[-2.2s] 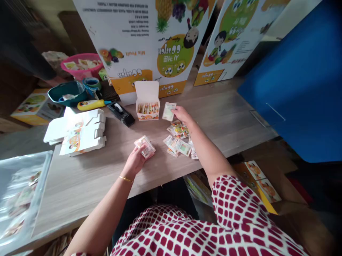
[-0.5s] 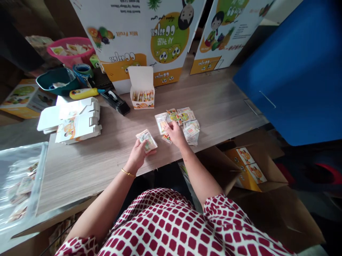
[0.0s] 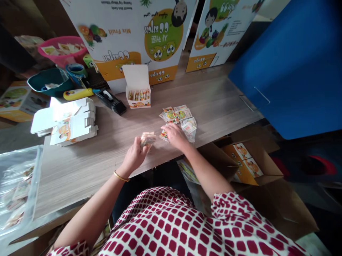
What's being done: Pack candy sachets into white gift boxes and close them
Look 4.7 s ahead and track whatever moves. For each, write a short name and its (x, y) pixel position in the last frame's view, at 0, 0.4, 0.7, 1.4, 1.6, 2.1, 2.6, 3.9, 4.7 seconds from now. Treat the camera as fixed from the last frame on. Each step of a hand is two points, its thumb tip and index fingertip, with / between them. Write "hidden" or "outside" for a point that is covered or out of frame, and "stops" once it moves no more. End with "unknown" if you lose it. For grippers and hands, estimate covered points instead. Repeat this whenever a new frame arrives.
stack of candy sachets: (148, 139) (154, 147) (156, 149) (154, 146) (154, 146) (156, 149) (156, 146) stops
pale pink candy sachet: hidden hidden hidden (178, 118) (176, 118) (158, 132) hidden hidden hidden
left hand: (149, 146)/(146, 142) (154, 152)/(157, 147) (155, 153)/(159, 148) (153, 150)/(154, 145) (153, 150)/(154, 147) (154, 152)/(156, 148) (154, 149)/(156, 145) (155, 151)/(159, 145) (155, 148)/(159, 139)
right hand: (166, 133)/(160, 131) (168, 130)/(165, 130) (161, 133)/(160, 134) (183, 123)/(183, 118) (181, 123)/(183, 121) (164, 133)/(164, 134) (190, 126)/(189, 126) (159, 140)/(152, 138) (158, 133)/(157, 135)

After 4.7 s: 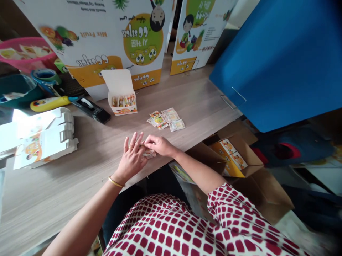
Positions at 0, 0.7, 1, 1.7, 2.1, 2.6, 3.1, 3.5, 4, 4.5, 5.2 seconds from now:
orange candy sachet: hidden (155, 115) (156, 115) (146, 140) hidden hidden hidden hidden hidden hidden hidden
pale green candy sachet: hidden hidden (150, 120) (150, 120) (147, 120) (144, 120) (136, 130) hidden hidden hidden hidden
white candy sachet: hidden hidden (169, 114) (169, 114) (169, 114) (169, 114) (169, 114) (169, 114) (171, 117) (143, 138) hidden
left hand: (145, 156)/(149, 147) (148, 154)/(148, 146) (147, 155)/(148, 145) (147, 155)/(148, 143) (146, 154)/(145, 139) (146, 155)/(146, 143) (146, 155)/(146, 143) (147, 155)/(145, 139) (146, 155)/(145, 142) (146, 155)/(146, 142) (148, 155)/(145, 139)
right hand: (147, 141)/(146, 143) (163, 128)/(158, 126) (153, 123)/(154, 124) (145, 133)/(143, 136) (150, 120)/(147, 116) (145, 120)/(144, 117) (143, 131)/(140, 128) (165, 120)/(164, 113) (171, 123)/(172, 116) (140, 136)/(138, 132) (158, 123)/(162, 121)

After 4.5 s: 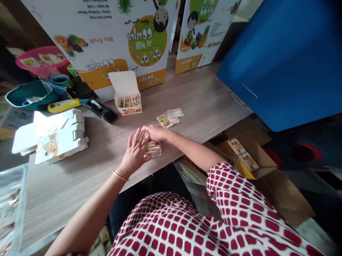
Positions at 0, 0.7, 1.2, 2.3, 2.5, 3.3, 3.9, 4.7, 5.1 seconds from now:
small white and orange gift box: (128, 101) (128, 101) (128, 101) (131, 119) (133, 121) (128, 149) (124, 150) (122, 158) (125, 155)
stack of candy sachets: (152, 149) (152, 146) (151, 145) (123, 117) (132, 120) (131, 149) hidden hidden hidden
left hand: (150, 154)/(150, 141) (152, 153)/(149, 138) (152, 152)/(149, 134) (127, 123)/(116, 110) (134, 124)/(126, 114) (133, 160)/(117, 145) (135, 164)/(144, 153) (133, 170)/(127, 148) (126, 173)/(120, 166)
right hand: (145, 136)/(142, 131) (161, 123)/(166, 120) (153, 150)/(148, 135) (133, 132)/(125, 130) (138, 142)/(130, 140) (142, 137)/(138, 134) (134, 137)/(131, 135) (139, 165)/(124, 148) (136, 164)/(124, 151)

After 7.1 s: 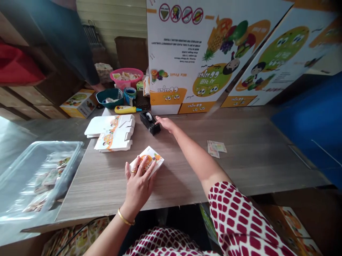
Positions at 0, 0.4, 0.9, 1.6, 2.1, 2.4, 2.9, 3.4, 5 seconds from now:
small white and orange gift box: (147, 163) (145, 144) (145, 145) (145, 145) (145, 145) (141, 146) (148, 164) (187, 197) hidden
left hand: (153, 173)/(157, 161) (153, 152)/(154, 142) (153, 152)/(153, 146) (153, 154)/(154, 148) (154, 151)/(151, 149) (149, 159)/(147, 155) (141, 178)/(146, 175) unknown
right hand: (155, 116)/(155, 124) (158, 121)/(157, 124) (167, 134)/(167, 135) (155, 150)/(156, 154) (161, 144)/(163, 148) (137, 145)/(137, 136) (146, 172)/(152, 151) (186, 212)/(192, 181) unknown

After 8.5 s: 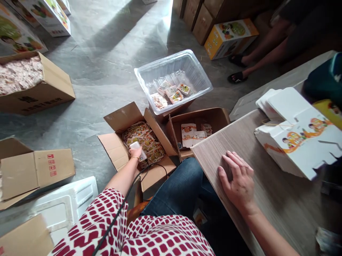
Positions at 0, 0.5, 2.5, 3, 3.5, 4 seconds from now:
white power bank with cable: (137, 151) (106, 183) hidden hidden hidden (113, 165)
left hand: (141, 144)/(138, 145) (111, 177)/(104, 177) unknown
right hand: (219, 168)/(222, 155) (160, 153)/(159, 142) unknown

